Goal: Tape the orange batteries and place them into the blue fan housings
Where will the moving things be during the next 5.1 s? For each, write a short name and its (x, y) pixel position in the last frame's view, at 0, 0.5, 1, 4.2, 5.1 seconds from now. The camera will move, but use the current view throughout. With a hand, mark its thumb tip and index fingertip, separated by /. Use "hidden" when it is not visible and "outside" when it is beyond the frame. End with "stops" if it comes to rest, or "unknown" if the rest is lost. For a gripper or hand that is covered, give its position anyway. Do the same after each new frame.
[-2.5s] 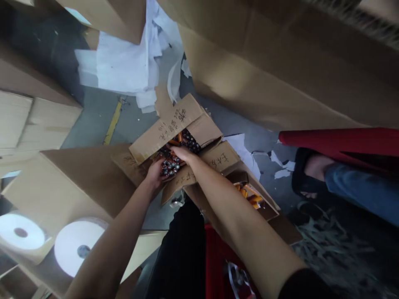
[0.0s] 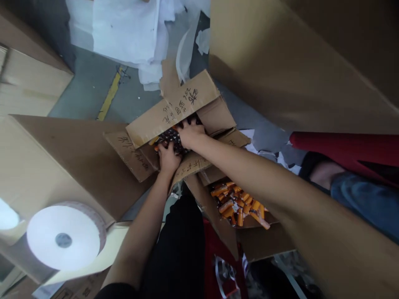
left hand: (180, 156)/(175, 143) (163, 147)/(160, 143) (165, 151)/(160, 140) unknown
right hand: (182, 140)/(177, 133) (180, 133)/(173, 129) (184, 128)/(174, 123) unknown

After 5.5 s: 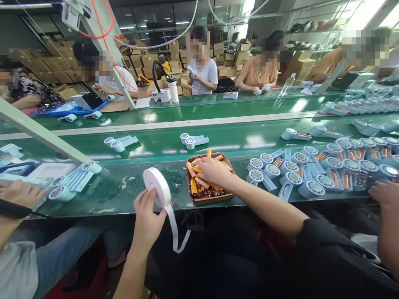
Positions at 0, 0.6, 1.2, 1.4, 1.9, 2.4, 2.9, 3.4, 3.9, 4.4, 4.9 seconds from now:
white tape roll: (157, 187) (180, 177) (183, 178) (182, 178) (186, 185) (145, 187) stops
orange battery: hidden (207, 150) (211, 162) (205, 163) (208, 156) (269, 158) (278, 164) (278, 165) (274, 160) (250, 143) (206, 139)
orange batteries stuck end to end: hidden (230, 225) (230, 225) (230, 225) (230, 225) (230, 225) (229, 238) (224, 235) hidden hidden hidden
light blue fan housing: (195, 142) (195, 142) (195, 142) (195, 142) (195, 142) (195, 142) (195, 142) (195, 142) (195, 142) (216, 136) (202, 142)
left hand: (165, 201)/(158, 191) (181, 191)/(185, 178) (183, 192)/(189, 178) (180, 192)/(189, 179) (203, 195)/(197, 182) (207, 227)/(216, 222) (220, 231)/(224, 230) (211, 232)/(220, 230) (215, 146)/(216, 144) (206, 142)/(207, 147) (199, 144)/(200, 146)
right hand: (198, 174)/(196, 170) (208, 155)/(204, 151) (209, 164)/(206, 165) (205, 167)/(204, 171) (211, 158)/(209, 153) (264, 161)/(260, 154) (277, 164)/(275, 158) (275, 165)/(274, 159) (274, 162)/(275, 151) (249, 142)/(251, 137) (204, 144)/(203, 140)

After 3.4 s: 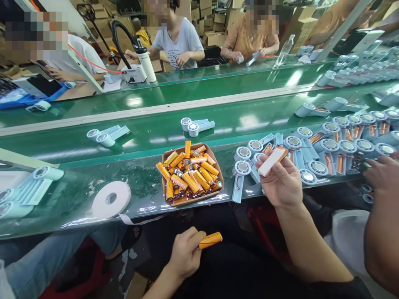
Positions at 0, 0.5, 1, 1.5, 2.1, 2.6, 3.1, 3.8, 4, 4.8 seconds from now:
white tape roll: (112, 199) (112, 199) (112, 199) (112, 199) (112, 199) (112, 199) (112, 199) (112, 199) (112, 199) (137, 184)
orange battery: (273, 160) (268, 154) (239, 132) (188, 127) (191, 136) (199, 135) (198, 134) (204, 134) (202, 131) (194, 134)
light blue fan housing: (199, 128) (199, 128) (198, 129) (186, 138) (190, 138) (195, 136) (196, 136) (199, 134) (195, 130) (191, 132)
left hand: (195, 237)/(206, 233) (197, 137)/(199, 133) (188, 131)/(191, 136) (182, 134)/(182, 136) (189, 131)/(189, 131) (194, 131)/(191, 130) (197, 130)/(195, 130) (198, 129)/(198, 125) (155, 147)/(155, 151) (139, 202)/(141, 190)
right hand: (269, 162)/(268, 153) (269, 157)/(269, 141) (237, 132)/(240, 124) (187, 134)/(185, 129) (188, 140)/(190, 140) (195, 132)/(192, 133) (196, 139)/(194, 139) (202, 136)/(202, 137) (196, 137)/(194, 137) (162, 175)/(157, 163)

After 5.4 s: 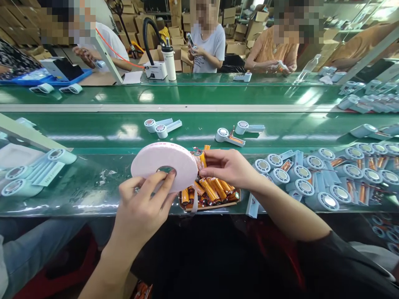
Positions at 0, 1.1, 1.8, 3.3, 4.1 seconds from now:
white tape roll: (165, 168) (177, 173) (137, 183) (131, 187) hidden
orange battery: (202, 160) (234, 121) (255, 150) (205, 107) outside
left hand: (169, 187)/(179, 169) (168, 188)/(176, 174) (146, 193)/(145, 182) (150, 192)/(146, 181) (240, 260)/(239, 253)
right hand: (197, 176)/(189, 162) (234, 119)/(231, 119) (250, 155)/(254, 137) (196, 126)/(195, 107) outside

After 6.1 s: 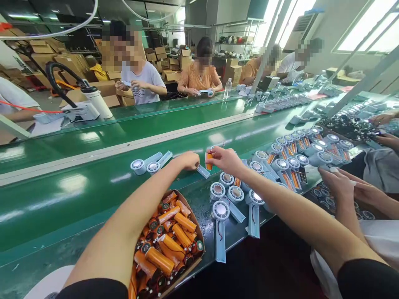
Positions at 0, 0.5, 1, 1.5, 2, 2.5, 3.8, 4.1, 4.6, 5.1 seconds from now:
white tape roll: (53, 285) (53, 285) (53, 285) outside outside outside (85, 277) (112, 291) outside outside
orange battery: (209, 159) (201, 165) hidden hidden hidden hidden hidden hidden hidden hidden
orange battery: hidden hidden hidden hidden hidden (129, 259) (148, 245) (185, 188) (230, 154) (185, 160)
light blue fan housing: (199, 169) (198, 163) (202, 155) (224, 146) stops
light blue fan housing: (144, 164) (144, 164) (144, 164) (144, 164) (144, 164) (144, 164) (144, 164) (144, 164) (144, 164) (167, 174)
left hand: (200, 169)/(199, 165) (205, 162)/(203, 158) (122, 241)/(121, 237) outside outside outside outside/(113, 278) outside/(110, 290) (171, 171)/(171, 159) (156, 178)/(161, 180)
right hand: (204, 160)/(204, 155) (199, 170)/(201, 165) (200, 157)/(203, 155) outside outside (121, 295)/(135, 272) (143, 267)/(141, 258) (188, 198)/(189, 190) (231, 156)/(234, 145) (184, 162)/(181, 151)

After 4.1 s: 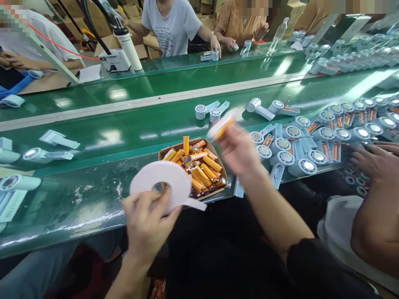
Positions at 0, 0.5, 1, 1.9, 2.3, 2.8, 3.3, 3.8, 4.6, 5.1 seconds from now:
white tape roll: (161, 187) (113, 190) (113, 190) (113, 190) (113, 190) (113, 190) (113, 190) (113, 190) hidden hidden
orange battery: (224, 124) (273, 103) (217, 111) (203, 129) (209, 124) (209, 124) (206, 129) (211, 123) (228, 112) (228, 116)
light blue fan housing: (204, 110) (204, 110) (191, 128) (195, 127) (201, 124) (202, 123) (204, 129) (208, 127) (216, 126) (221, 126)
left hand: (165, 197)/(160, 186) (200, 124)/(200, 114) (183, 131)/(187, 134) (203, 124)/(200, 121) (204, 122)/(201, 119) (167, 137)/(170, 136) (201, 135)/(205, 122) (208, 137)/(207, 127) (214, 126)/(215, 119) (217, 127)/(217, 129)
right hand: (228, 130)/(225, 129) (276, 103)/(280, 94) (217, 112)/(214, 103) (200, 133)/(200, 133) (212, 121)/(208, 121) (208, 129)/(205, 127) (201, 119)/(199, 124) (208, 110)/(213, 120) (224, 111)/(232, 94) (227, 114)/(223, 111)

